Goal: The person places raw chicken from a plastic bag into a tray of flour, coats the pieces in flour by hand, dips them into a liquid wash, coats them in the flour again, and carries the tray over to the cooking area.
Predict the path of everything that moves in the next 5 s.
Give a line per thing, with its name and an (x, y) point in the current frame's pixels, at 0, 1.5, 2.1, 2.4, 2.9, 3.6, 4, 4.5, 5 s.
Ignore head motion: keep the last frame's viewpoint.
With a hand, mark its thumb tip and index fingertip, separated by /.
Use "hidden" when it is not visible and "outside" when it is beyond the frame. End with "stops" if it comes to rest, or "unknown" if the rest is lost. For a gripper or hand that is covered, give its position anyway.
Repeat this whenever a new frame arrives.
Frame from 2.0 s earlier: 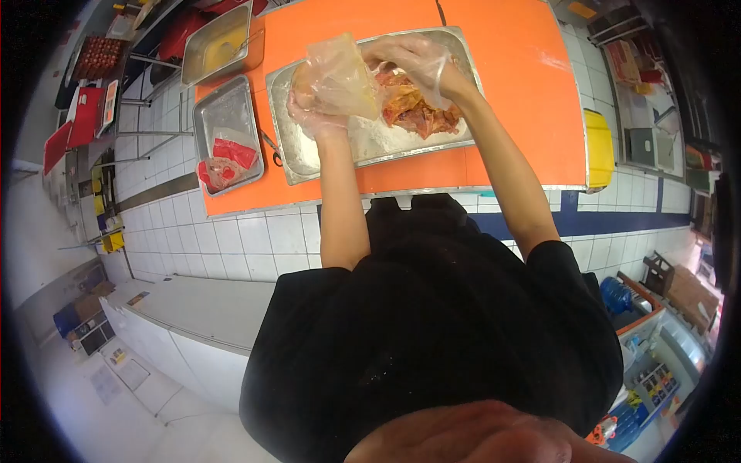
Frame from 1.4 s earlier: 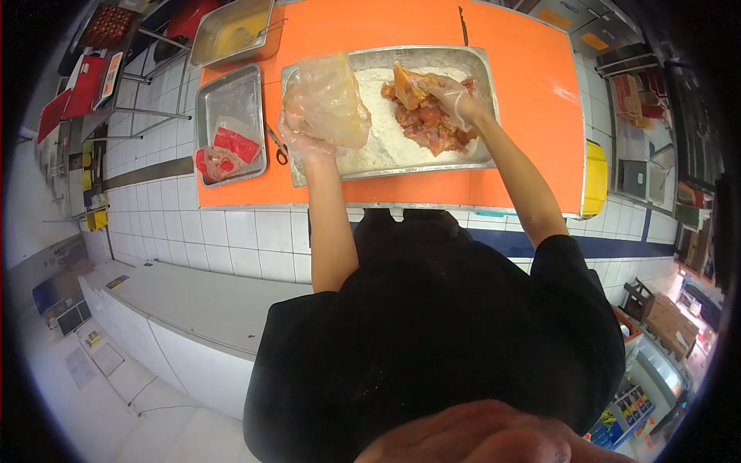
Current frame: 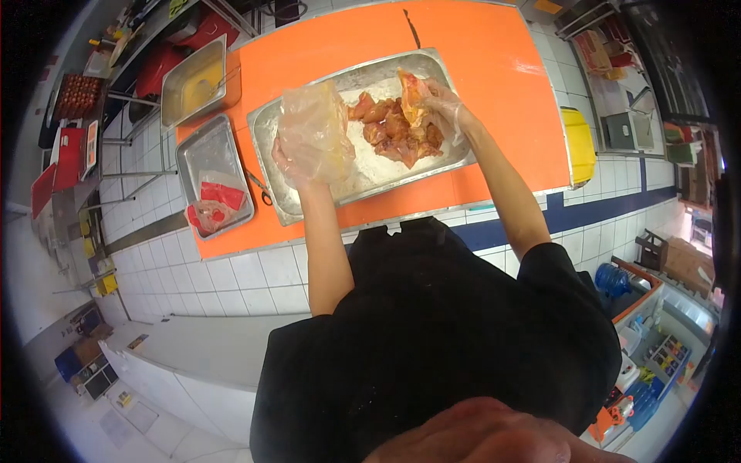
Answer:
clear plastic bag: (315, 131) (296, 119) (286, 119) (287, 120) (321, 112) (326, 119) (345, 126) (338, 120) (344, 121)
pile of raw chicken pieces: (398, 125) (398, 122) (392, 125) (396, 122) (400, 130) (420, 126) stops
left hand: (276, 139)/(290, 117) (288, 112)/(294, 93) (270, 116)/(281, 96) (272, 114)/(285, 95) (265, 118)/(289, 93) (297, 116)/(312, 104) (363, 113)/(368, 103) (337, 114)/(345, 102) (347, 103)/(354, 92)
right hand: (415, 100)/(412, 88) (435, 93)/(425, 89) (431, 101)/(408, 104) (460, 99)/(429, 88) (414, 110)/(415, 104) (342, 127)/(346, 122) (347, 132)/(350, 124) (349, 129)/(352, 117) (351, 121)/(349, 115)

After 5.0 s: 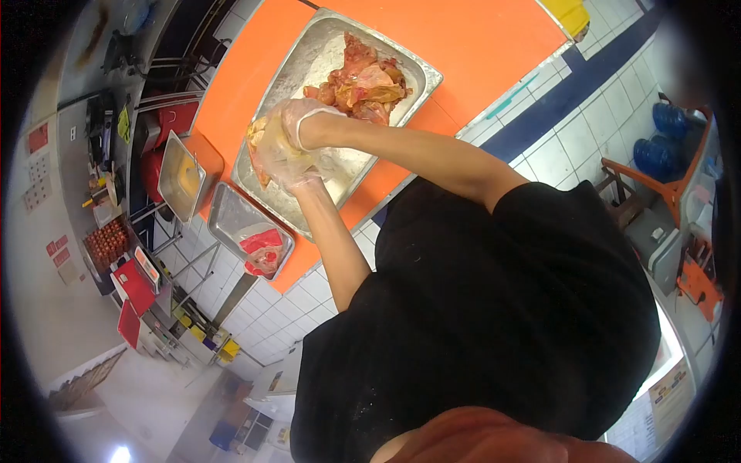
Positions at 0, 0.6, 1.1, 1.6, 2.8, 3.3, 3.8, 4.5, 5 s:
clear plastic bag: (280, 146) (293, 112) (277, 123) (276, 126) (318, 121) (328, 100) (282, 105) (316, 85) (314, 90)
pile of raw chicken pieces: (362, 84) (354, 97) (355, 96) (352, 89) (328, 100) (328, 100) (351, 89) (362, 97) (362, 97)
left hand: (266, 134)/(271, 115) (242, 161)/(246, 137) (219, 173)/(220, 149) (219, 197)/(217, 161) (268, 161)/(272, 145) (265, 160)/(270, 144) (250, 164)/(251, 150) (270, 134)/(269, 127) (288, 114)/(279, 100)
right hand: (289, 138)/(286, 132) (304, 87)/(303, 94) (328, 82)/(329, 77) (338, 60)/(338, 72) (306, 116)/(296, 120) (321, 89)/(309, 91) (338, 61)/(328, 58) (302, 84)/(296, 80) (321, 85)/(321, 82)

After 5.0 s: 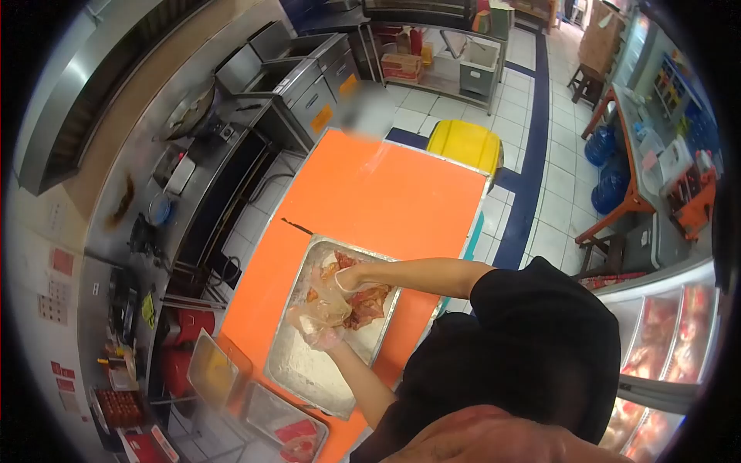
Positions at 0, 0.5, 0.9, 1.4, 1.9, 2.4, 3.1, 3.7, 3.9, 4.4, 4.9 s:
clear plastic bag: (322, 301) (313, 298) (271, 354) (283, 415) (277, 421) (275, 415) stops
pile of raw chicken pieces: (360, 297) (360, 297) (341, 297) (341, 297) (329, 308) (322, 314) (328, 312) (327, 299) (337, 302) (335, 304) (345, 305)
left hand: (307, 319)/(298, 309) (286, 341)/(276, 334) (278, 389)/(269, 391) (268, 441)/(270, 451) (273, 461)/outside (274, 424)/(263, 430) (320, 362)/(307, 364) (328, 344)/(316, 344) (335, 322)/(336, 325) (332, 312)/(332, 323) (335, 312)/(320, 317)
right hand: (329, 292)/(328, 290) (325, 288)/(328, 290) (349, 287)/(341, 276) (367, 290)/(354, 289) (341, 306)/(334, 300) (322, 303)/(312, 306) (323, 307)/(327, 302) (332, 336)/(329, 323) (334, 290)/(336, 271) (333, 303)/(341, 286) (309, 286)/(322, 279)

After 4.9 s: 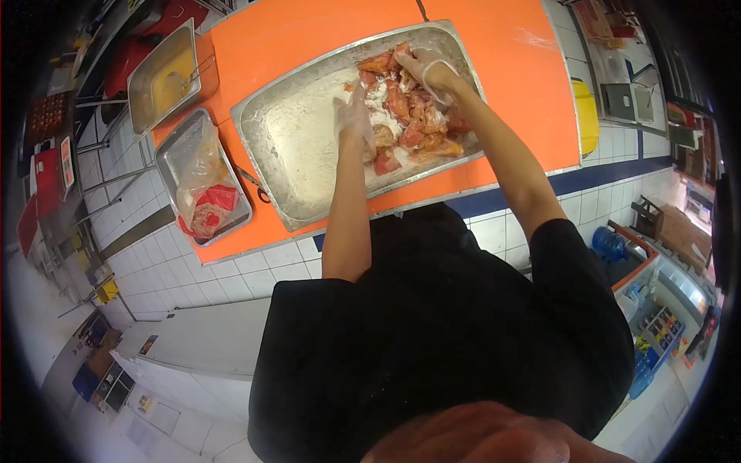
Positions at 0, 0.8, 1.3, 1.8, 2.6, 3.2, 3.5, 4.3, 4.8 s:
pile of raw chicken pieces: (408, 112) (414, 113) (406, 123) (402, 114) (402, 119) (402, 115) (388, 111) (400, 121) (396, 124)
left hand: (376, 102)/(349, 90) (376, 131)/(363, 105) (377, 109)/(382, 112) (369, 105)/(334, 97) (367, 114)/(349, 111) (353, 113)/(375, 109) (356, 105)/(355, 92) (382, 103)/(349, 96) (384, 120)/(349, 120)
right hand: (397, 59)/(409, 64) (428, 97)/(442, 96) (416, 101)/(408, 105) (421, 70)/(422, 61) (435, 109)/(453, 107) (400, 119)/(398, 108) (406, 101)/(417, 97) (420, 90)/(422, 83) (418, 112)/(413, 122)

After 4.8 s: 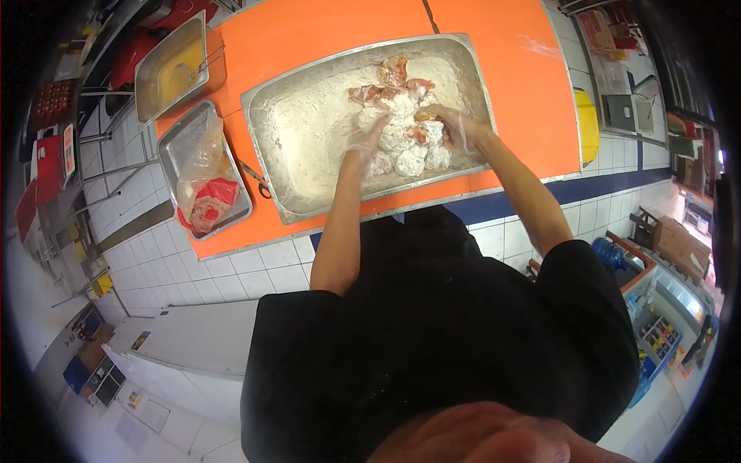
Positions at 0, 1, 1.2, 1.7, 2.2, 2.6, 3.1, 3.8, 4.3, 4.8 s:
left hand: (390, 118)/(354, 118) (378, 91)/(373, 86) (387, 121)/(347, 105) (400, 133)/(369, 129) (382, 128)/(340, 105) (360, 76)/(344, 89) (394, 133)/(372, 106) (397, 120)/(386, 110) (352, 87)/(336, 87) (396, 111)/(381, 101)
right hand: (424, 111)/(418, 122) (404, 72)/(402, 80) (432, 102)/(442, 93) (426, 113)/(411, 129) (429, 120)/(437, 107) (403, 56)/(407, 61) (436, 102)/(433, 93) (434, 97)/(421, 107) (433, 83)/(427, 81) (421, 117)/(424, 107)

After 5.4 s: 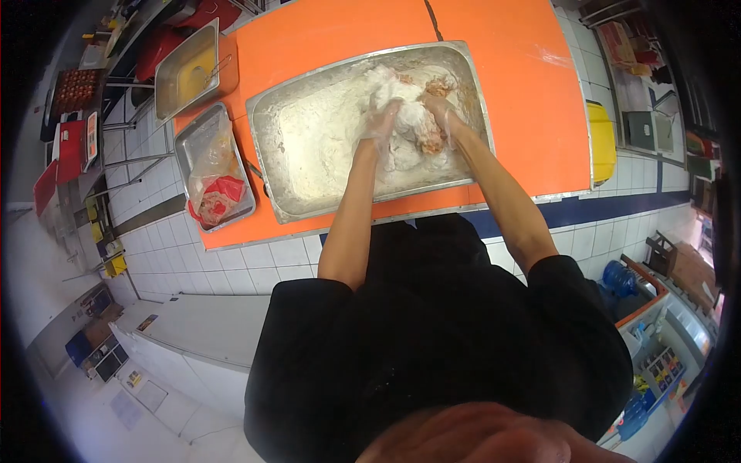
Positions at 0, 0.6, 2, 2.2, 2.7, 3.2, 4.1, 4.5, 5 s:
pile of raw chicken pieces: (410, 116) (406, 128) (392, 140) (392, 140) (392, 140) (392, 140) (392, 140) (392, 140) (416, 137)
steel pan of yellow liquid wash: (191, 71) (191, 71) (191, 71) (191, 71) (191, 71) (193, 82) (269, 40) (338, 37) (383, 38)
wire skimmer with long handle: (207, 75) (207, 75) (207, 75) (207, 75) (207, 75) (197, 84) (284, 44) (357, 44) (405, 48)
left hand: (400, 102)/(374, 96) (371, 83)/(359, 89) (418, 127)/(408, 124) (423, 135)/(427, 140) (358, 167)/(365, 155) (326, 182)/(326, 170) (330, 177)/(324, 161) (347, 145)/(321, 135) (429, 112)/(428, 93)
right hand: (414, 99)/(418, 98) (388, 88)/(400, 89) (419, 130)/(408, 122) (417, 118)/(404, 112) (385, 68)/(372, 65) (203, 77)/(204, 70) (309, 34)/(309, 28) (386, 44)/(379, 36) (438, 50)/(437, 44)

